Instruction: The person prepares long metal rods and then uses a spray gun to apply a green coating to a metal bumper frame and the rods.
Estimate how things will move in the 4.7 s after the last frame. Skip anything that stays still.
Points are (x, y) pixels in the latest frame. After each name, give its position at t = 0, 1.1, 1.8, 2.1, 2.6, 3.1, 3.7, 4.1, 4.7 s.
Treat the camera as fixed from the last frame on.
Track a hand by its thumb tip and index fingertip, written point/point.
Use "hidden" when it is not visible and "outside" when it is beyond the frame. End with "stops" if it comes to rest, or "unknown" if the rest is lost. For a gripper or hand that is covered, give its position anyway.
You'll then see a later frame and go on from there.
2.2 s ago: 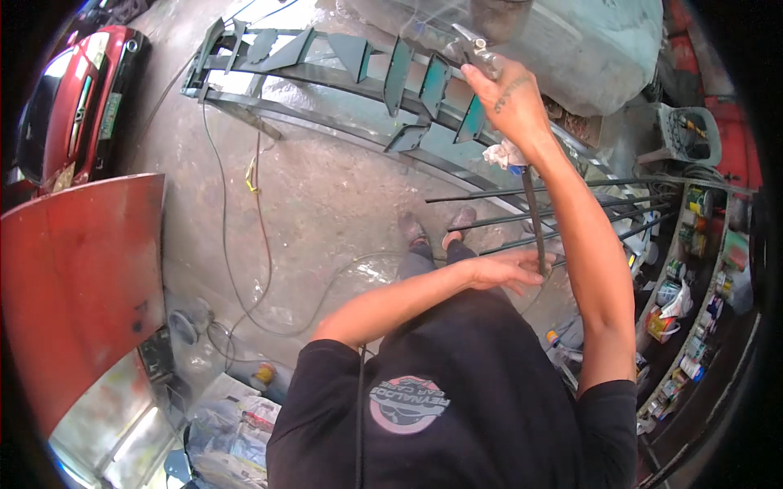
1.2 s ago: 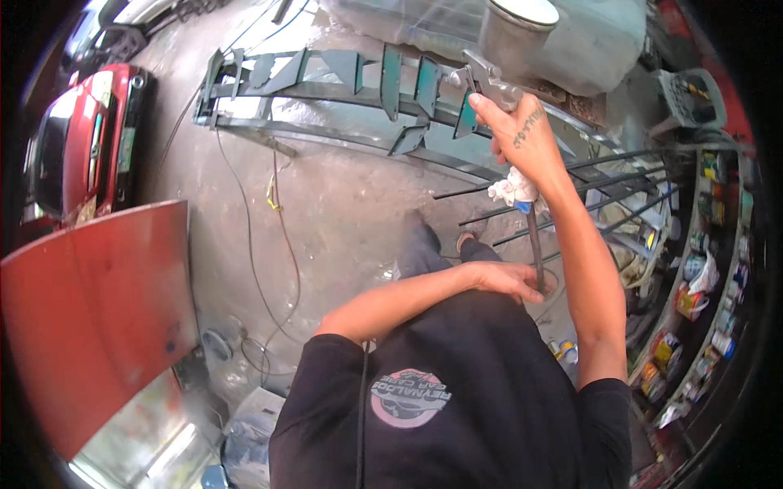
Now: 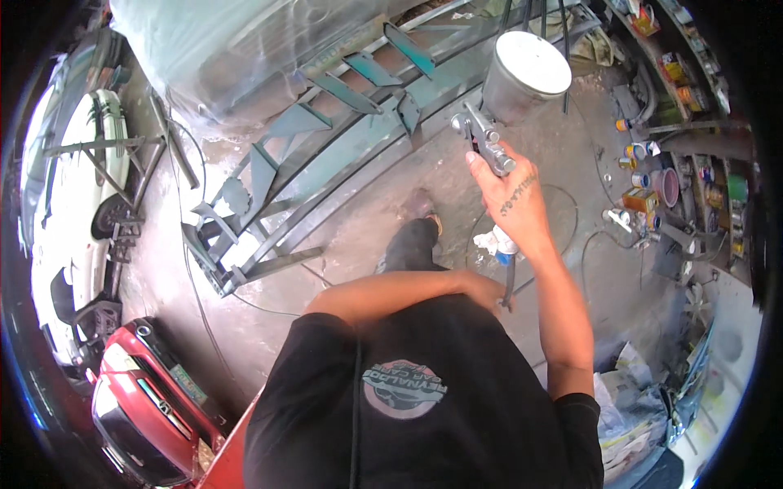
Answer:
metal spray gun with white-lidded cup: (492, 125) (397, 139) (398, 153) (392, 130) (368, 103) (359, 93) (347, 82) (347, 78) (354, 68)
black air hose: (510, 281) (385, 308) (379, 312) (372, 294) (376, 274) (367, 261) (358, 245) (354, 238) (355, 231)
left hand: (497, 320)/(512, 313) (387, 347)/(405, 350) (377, 348)/(397, 348) (369, 341)/(393, 338) (383, 323)/(406, 317) (379, 314)/(397, 312) (374, 303)/(389, 302) (375, 295)/(391, 294) (374, 290)/(390, 289)
right hand: (474, 157)/(479, 154) (368, 157)/(398, 157) (369, 170)/(394, 174) (363, 150)/(384, 156) (346, 124)/(366, 130) (336, 114)/(359, 116) (323, 101)/(346, 102) (324, 97)/(345, 100) (332, 89)/(352, 95)

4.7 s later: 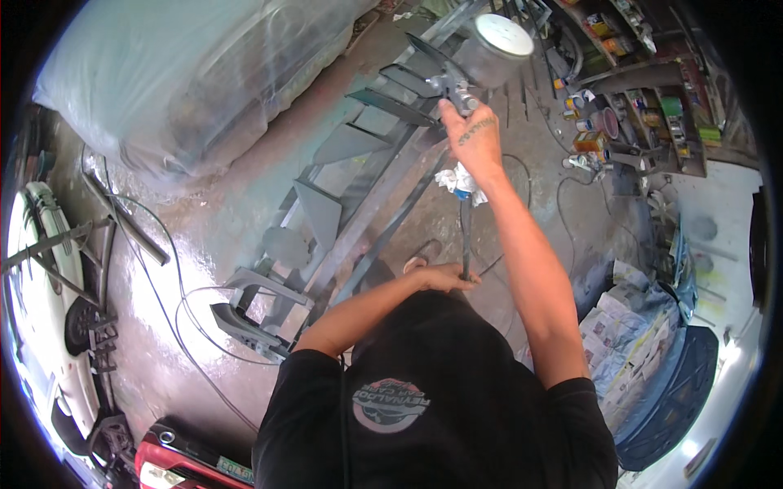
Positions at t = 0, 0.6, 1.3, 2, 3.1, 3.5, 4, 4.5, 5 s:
metal spray gun with white-lidded cup: (462, 86) (475, 45) (521, 90) (486, 43) (462, 123) (423, 103) (498, 150) (425, 95) (490, 138)
black air hose: (466, 240) (472, 202) (493, 232) (479, 199) (480, 272) (462, 255) (493, 288) (459, 253) (487, 282)
left hand: (473, 289)/(478, 283) (476, 268)/(480, 260) (480, 283)/(483, 277) (477, 256)/(482, 252) (474, 311)/(483, 302) (472, 296)/(476, 286) (474, 326)/(483, 317) (470, 299)/(475, 290) (479, 322)/(485, 314)
right hand: (445, 105)/(452, 110) (455, 58)/(459, 72) (501, 94)/(504, 114) (463, 53)/(470, 75) (449, 142)/(455, 151) (410, 128)/(418, 129) (479, 167)/(483, 181) (410, 120)/(416, 130) (469, 156)/(475, 171)

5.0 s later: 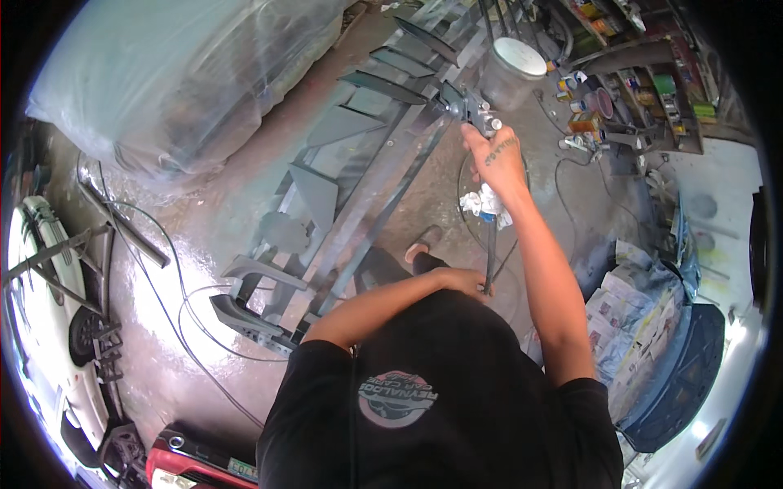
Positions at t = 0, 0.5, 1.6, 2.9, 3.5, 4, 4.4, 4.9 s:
metal spray gun with white-lidded cup: (483, 108) (393, 70) (435, 87) (487, 83) (462, 81) (508, 109) (530, 139) (498, 122)
black air hose: (491, 257) (450, 227) (462, 237) (479, 229) (467, 230) (483, 250) (496, 270) (484, 266)
left hand: (484, 301)/(491, 293) (473, 278)/(476, 269) (472, 289)/(478, 281) (474, 280)/(477, 273) (469, 277)/(471, 270) (471, 296)/(474, 288) (474, 311)/(477, 302) (471, 304)/(477, 297)
right hand: (464, 125)/(471, 142) (382, 94)/(397, 108) (422, 107)/(430, 120) (469, 95)/(473, 116) (447, 97)/(449, 113) (487, 121)/(487, 138) (510, 149)/(510, 166) (480, 138)/(482, 154)

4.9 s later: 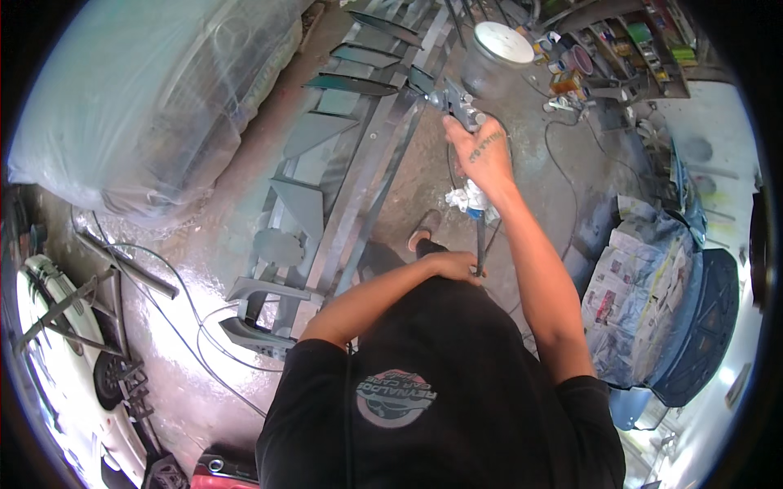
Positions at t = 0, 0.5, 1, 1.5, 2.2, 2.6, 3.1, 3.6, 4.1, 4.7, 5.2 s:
metal spray gun with white-lidded cup: (466, 98) (500, 112) (456, 38) (447, 30) (414, 3) outside (479, 40) (432, 12) (451, 83) (424, 95) (387, 132)
black air hose: (481, 247) (490, 253) (466, 193) (461, 187) (446, 159) (435, 154) (476, 189) (456, 171) (488, 234) (496, 233) (528, 186)
left hand: (477, 285)/(482, 276) (477, 292)/(485, 282) (470, 249)/(473, 237) (468, 249)/(470, 239) (465, 229)/(468, 215) (463, 224)/(466, 212) (471, 255)/(475, 242) (469, 235)/(470, 227) (484, 274)/(485, 264) (496, 261)/(508, 242) (510, 216)/(504, 203)
right hand: (450, 119)/(457, 134) (482, 127)/(484, 144) (437, 53)/(444, 73) (422, 44)/(431, 64) (394, 18)/(407, 33) (374, 11)/(386, 29) (458, 48)/(463, 70) (412, 27)/(421, 50) (442, 106)/(446, 119) (413, 123)/(422, 136) (401, 157)/(416, 158)

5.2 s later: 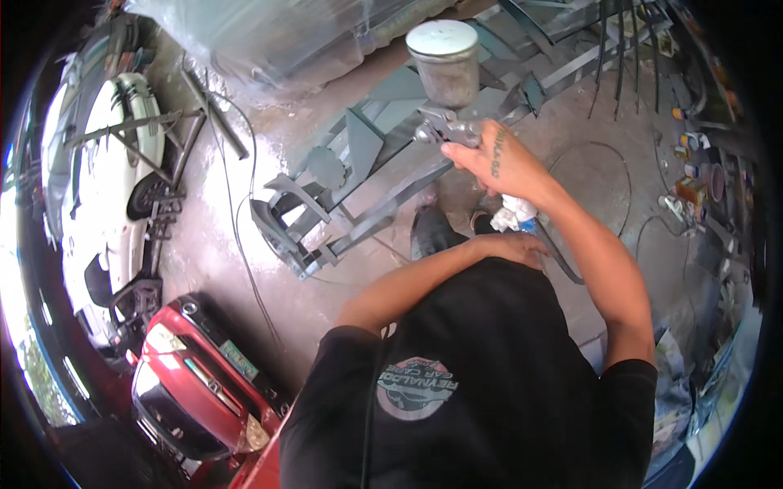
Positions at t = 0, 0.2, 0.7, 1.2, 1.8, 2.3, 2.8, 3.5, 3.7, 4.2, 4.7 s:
metal spray gun with white-lidded cup: (447, 121) (420, 83) (472, 116) (420, 70) (415, 69) (469, 130) (424, 70) (522, 61) (480, 40) (549, 101) (484, 86)
black air hose: (553, 253) (527, 227) (579, 238) (522, 212) (515, 203) (576, 238) (521, 212) (592, 223) (553, 198) (607, 245) (551, 239)
left hand: (539, 270)/(546, 255) (545, 262)/(556, 246) (523, 250)/(529, 234) (473, 266)/(475, 252) (453, 261)/(452, 250) (456, 258)/(454, 248) (456, 259)/(454, 249) (454, 258)/(453, 248) (454, 259)/(453, 249) (454, 257)/(452, 248) (491, 255)/(492, 238)
right hand: (443, 150)/(466, 159) (419, 112)/(439, 122) (471, 138)/(480, 148) (418, 98)/(433, 109) (411, 94)/(428, 108) (473, 155)/(484, 164) (419, 97)/(437, 112) (514, 81)/(523, 103) (473, 62)/(485, 81) (542, 120)/(547, 137) (475, 109)/(479, 126)

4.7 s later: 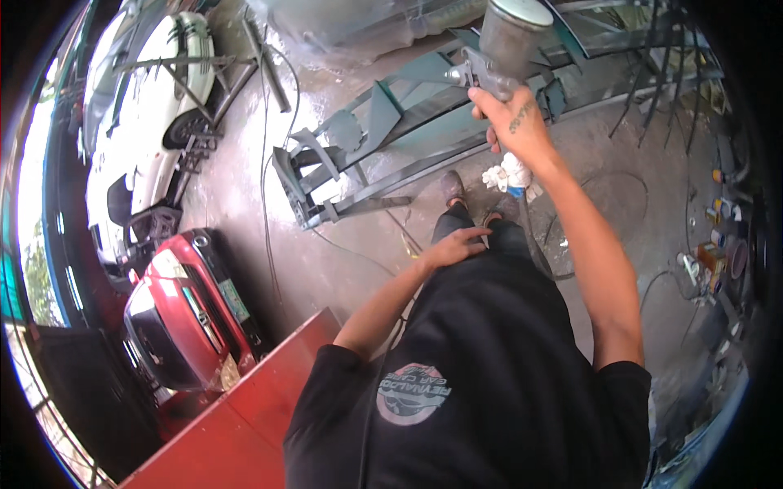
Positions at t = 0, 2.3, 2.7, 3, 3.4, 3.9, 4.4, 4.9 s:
metal spray gun with white-lidded cup: (488, 73) (315, 243) (344, 273) (349, 280) (359, 279) (367, 281) (332, 276) (293, 248)
black air hose: (529, 236) (379, 331) (423, 331) (448, 330) (475, 329) (480, 329) (419, 351) (369, 324)
left hand: (482, 248)/(489, 234) (439, 294)/(455, 282) (462, 279)/(473, 266) (467, 297)/(478, 279) (480, 305)/(490, 291) (481, 310)/(491, 295) (465, 317)/(476, 302) (434, 312)/(451, 299)
right hand: (472, 92)/(481, 112) (319, 270)/(328, 251) (351, 295)/(352, 274) (361, 300)/(357, 279) (369, 297)/(366, 279) (376, 298)/(376, 281) (341, 299)/(343, 280) (299, 267)/(305, 252)

